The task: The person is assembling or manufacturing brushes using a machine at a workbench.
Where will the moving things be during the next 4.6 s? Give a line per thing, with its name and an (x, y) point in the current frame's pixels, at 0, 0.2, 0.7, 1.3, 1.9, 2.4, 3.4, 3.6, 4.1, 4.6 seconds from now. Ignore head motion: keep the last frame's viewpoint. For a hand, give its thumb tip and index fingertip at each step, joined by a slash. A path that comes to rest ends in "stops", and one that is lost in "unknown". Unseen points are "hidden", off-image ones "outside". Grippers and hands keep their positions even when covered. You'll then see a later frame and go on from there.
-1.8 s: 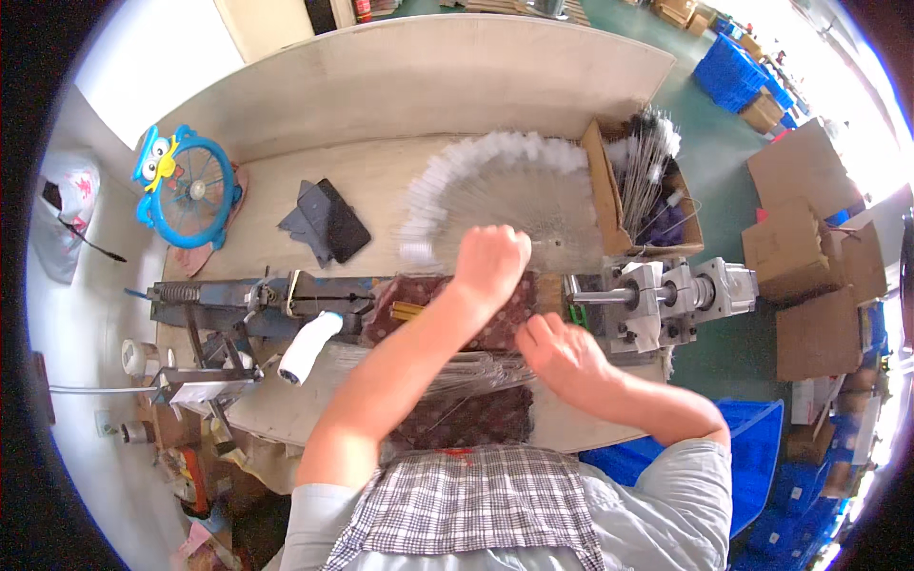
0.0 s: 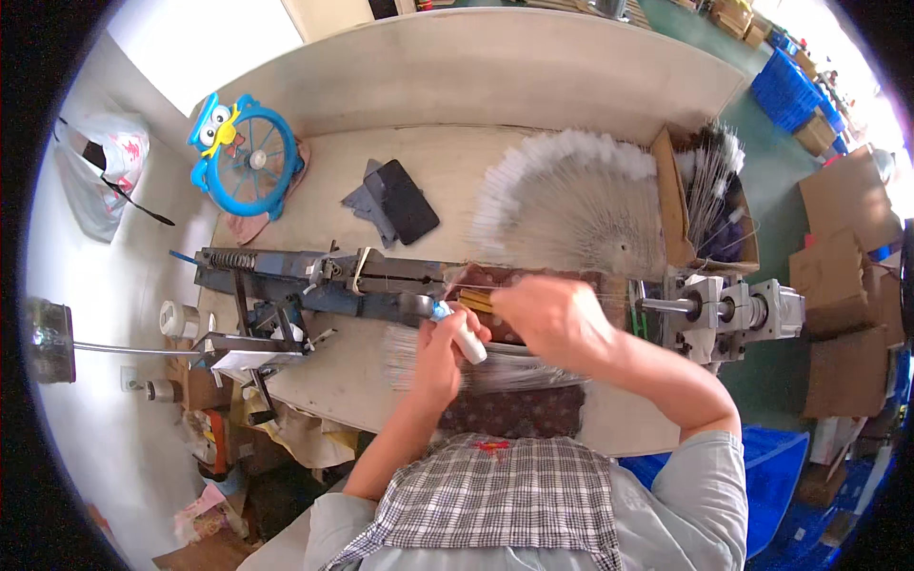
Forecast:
white-wrapped clamp lever: (463, 335) (439, 319) (449, 330) stops
small yellow bristle comb: (476, 300) (469, 296) (468, 297) (487, 289) (493, 332) (499, 371) (537, 287) (547, 298) (489, 281) (486, 289)
tuft of white bristles: hidden hidden hidden hidden hidden hidden (513, 287) (528, 287) (481, 282) (473, 283)
left hand: (470, 316)/(473, 318) (465, 332)/(454, 327) (431, 313)/(414, 300) (454, 263)/(436, 270) (404, 321)/(396, 310) (319, 347)/(334, 347) (509, 301)/(518, 300) (520, 300)/(526, 300) (473, 296)/(483, 299) (442, 293)/(471, 283)
right hand: (516, 316)/(507, 309) (478, 312)/(476, 295) (468, 315)/(465, 272) (491, 300)/(497, 287) (498, 388)/(493, 377) (511, 378)/(505, 365) (555, 289)/(551, 276) (563, 298)/(555, 286) (495, 282)/(498, 278) (479, 300)/(480, 272)

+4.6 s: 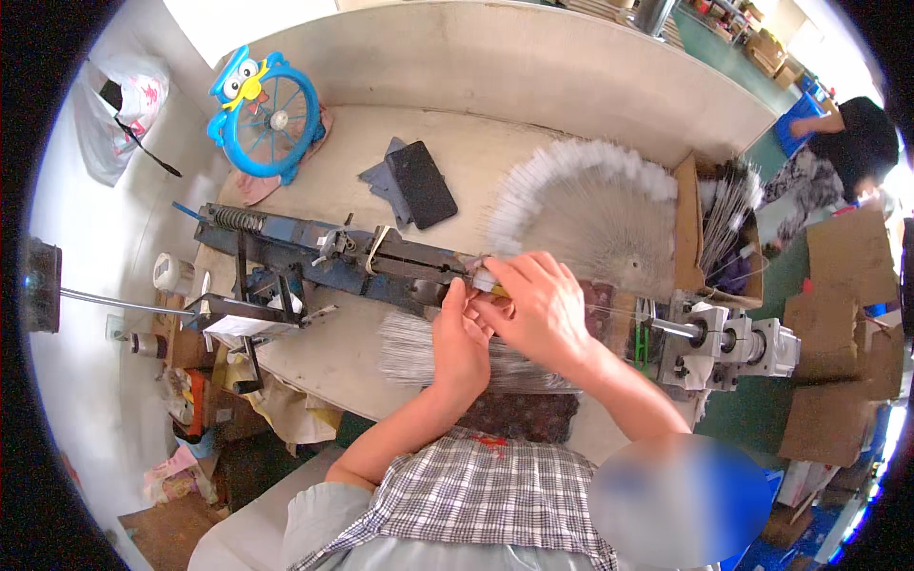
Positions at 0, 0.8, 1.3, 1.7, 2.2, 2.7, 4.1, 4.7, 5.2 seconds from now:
white-wrapped clamp lever: (455, 322) (455, 322) (455, 322) (455, 322) (455, 322) (455, 322) (455, 322) (455, 322) (362, 300)
wire-stem brush with white bristles: (555, 299) (555, 299) (555, 299) (555, 299) (555, 299) (555, 299) (555, 299) (546, 255) hidden
tuft of white bristles: (484, 278) (472, 287) (476, 288) (485, 285) (514, 293) (514, 293) (514, 293) (510, 217) hidden
left hand: (454, 284)/(483, 279) (486, 290)/(492, 282) (474, 288)/(486, 282) (484, 289)/(493, 279) (435, 285)/(488, 274) (286, 347)/(303, 346) (538, 432)/(544, 428) (581, 285)/(585, 256) (395, 299)/(422, 328)
right hand: (492, 297)/(496, 269) (511, 301)/(502, 278) (511, 301)/(506, 278) (512, 302)/(518, 269) (542, 308)/(543, 297) (539, 356)/(539, 346) (676, 317)/(669, 295) (622, 316)/(622, 306) (473, 284)/(476, 278)

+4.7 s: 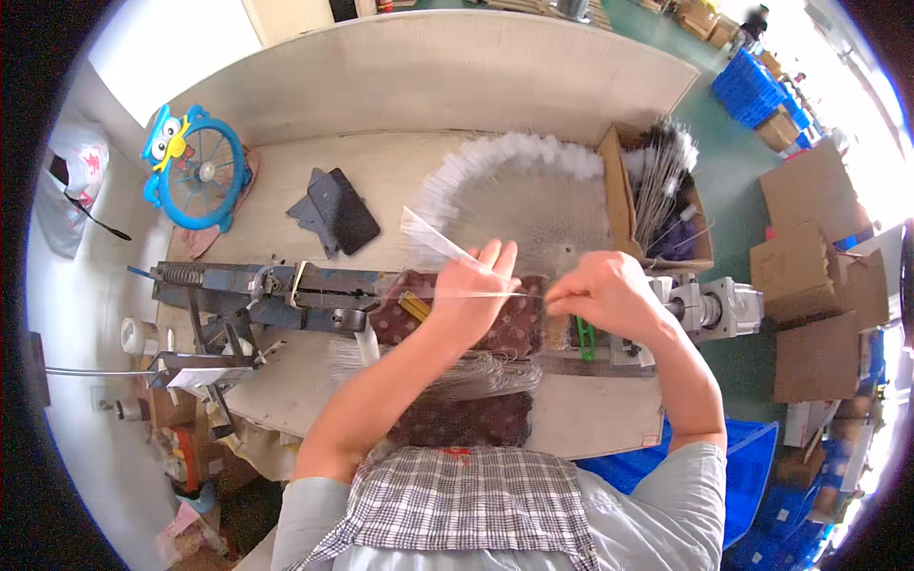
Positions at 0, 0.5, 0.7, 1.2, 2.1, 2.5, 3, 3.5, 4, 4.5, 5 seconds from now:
white-wrapped clamp lever: (367, 344) (291, 338) (401, 340) (375, 336) (386, 342) stops
small yellow bristle comb: (414, 305) (409, 305) (407, 305) (402, 305) (450, 311) (479, 308) (415, 291) (422, 299) (415, 291) (411, 292) (418, 288)
wire-stem brush with white bristles: (493, 294) (473, 300) stops
tuft of white bristles: hidden hidden hidden hidden hidden (446, 299) (388, 302) (371, 304) (392, 301) (378, 311) (381, 307)
left hand: (507, 281)/(506, 252) (326, 330)/(354, 354) (408, 333)/(404, 356) (411, 348)/(394, 339) (359, 353)/(367, 352) (445, 309)/(456, 306) (400, 303)/(417, 314) (380, 306)/(404, 298) (401, 304)/(408, 295) stops
right hand: (549, 307)/(548, 297) (392, 302)/(395, 296) (393, 303)/(397, 297) (425, 331)/(416, 310) (458, 317)/(452, 302) (489, 312)/(485, 297) (422, 293)/(426, 287) (410, 313)/(408, 285) (439, 313)/(429, 291) stops

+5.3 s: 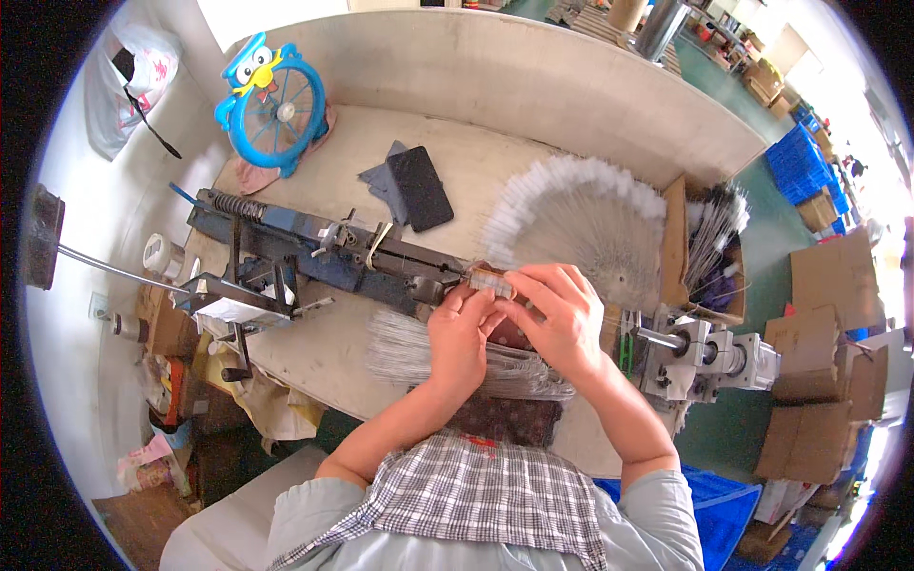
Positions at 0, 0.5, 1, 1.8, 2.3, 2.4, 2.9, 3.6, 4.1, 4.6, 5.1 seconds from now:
white-wrapped clamp lever: (446, 321) (446, 321) (446, 321) (445, 326) (389, 299) (378, 302) (378, 302) (378, 302) (460, 325) (445, 323) (451, 323)
small yellow bristle comb: (493, 277) (488, 292) (476, 293) (476, 293) (476, 293) (476, 293) (476, 293) hidden hidden hidden (484, 320)
wire-stem brush with white bristles: hidden hidden hidden hidden hidden hidden (605, 215) (543, 302) stops
tuft of white bristles: (491, 283) (540, 296) (540, 296) (540, 296) (540, 296) (540, 296) (503, 318) hidden hidden hidden hidden
left hand: (484, 291)/(489, 281) (434, 279)/(483, 279) (318, 308)/(330, 314) (423, 316)/(431, 311) (389, 290)/(426, 311) (388, 316)/(428, 337) (591, 306)/(592, 301) (398, 309)/(419, 328) (468, 312)/(462, 319) (422, 320)/(413, 316) (299, 310)/(310, 314)
right hand: (514, 303)/(518, 281) (536, 318)/(535, 306) (539, 365)/(544, 361) (536, 360)/(543, 356) (583, 381)/(582, 364) (618, 369)/(618, 349) (634, 301)/(630, 280) (464, 282)/(474, 282) (481, 283)/(482, 277) (475, 319)/(480, 309) (511, 327)/(495, 308)

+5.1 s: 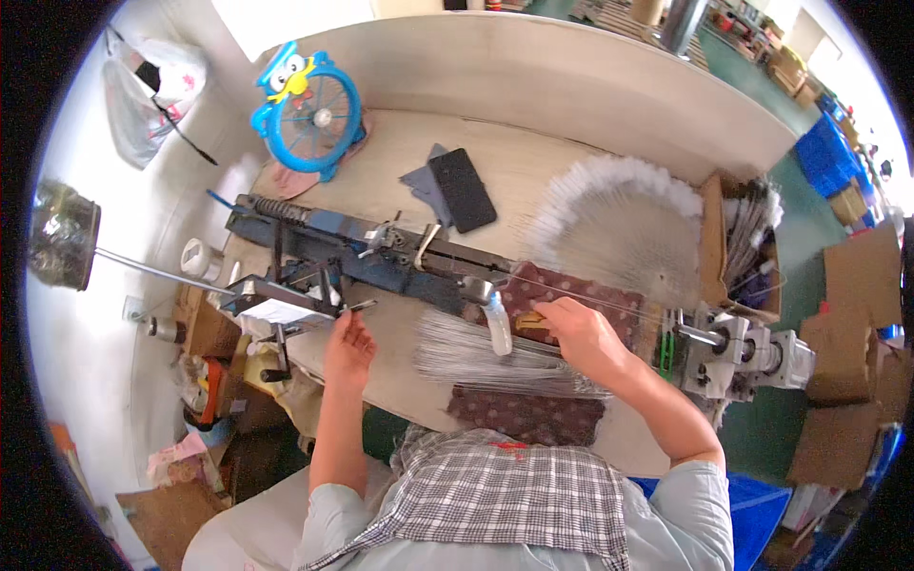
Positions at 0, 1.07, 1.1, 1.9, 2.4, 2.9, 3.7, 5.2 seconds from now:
small yellow bristle comb: (531, 321) (585, 293) (575, 284) (546, 287) (550, 285) (536, 278) (546, 283) (565, 306)
tuft of white bristles: hidden (541, 279) (539, 278) (531, 280) (542, 283) (532, 283) (542, 285) (572, 295)
left hand: (345, 311)/(355, 316) (536, 295)/(543, 292) (532, 294)/(539, 292) (513, 287)/(533, 284) (531, 289)/(535, 284) (523, 288)/(532, 280) (522, 288)/(530, 283) (476, 288)/(514, 284)
right hand: (558, 327)/(542, 309) (594, 303)/(594, 290) (584, 295)/(586, 284) (540, 296)/(544, 270) (557, 301)/(555, 283) (550, 302)/(547, 281) (550, 302)/(550, 279) (565, 328)/(564, 318)

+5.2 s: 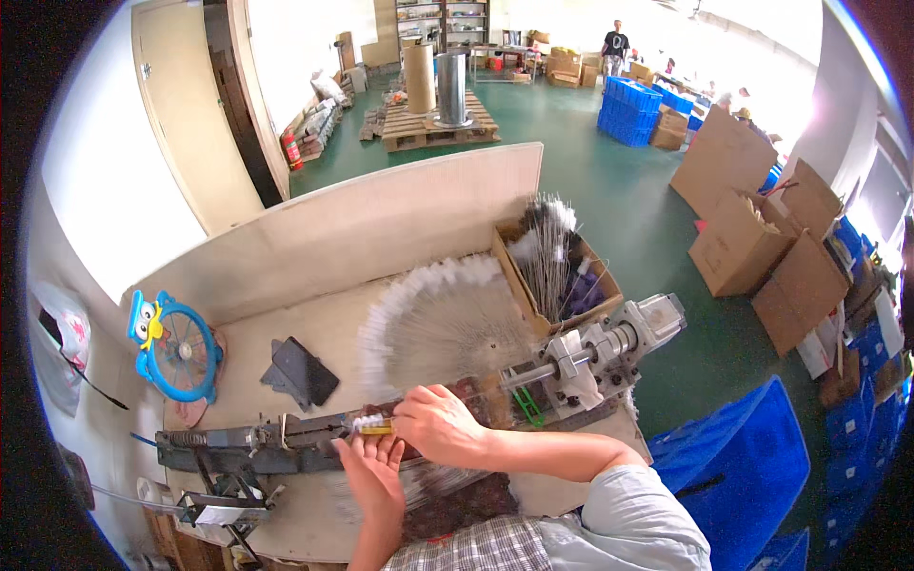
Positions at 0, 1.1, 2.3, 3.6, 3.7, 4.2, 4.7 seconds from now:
left hand: (334, 441)/(366, 422) (373, 436)/(360, 423) (356, 430)/(345, 420) (347, 425)/(328, 410) (347, 430)/(326, 415) (329, 472)/(323, 465) (368, 470)/(359, 456)
right hand: (410, 437)/(405, 430) (461, 452)/(459, 446) (416, 446)/(424, 437) (438, 450)/(443, 443) (440, 448)/(444, 442) (444, 452)/(446, 448) (462, 445)/(462, 439)

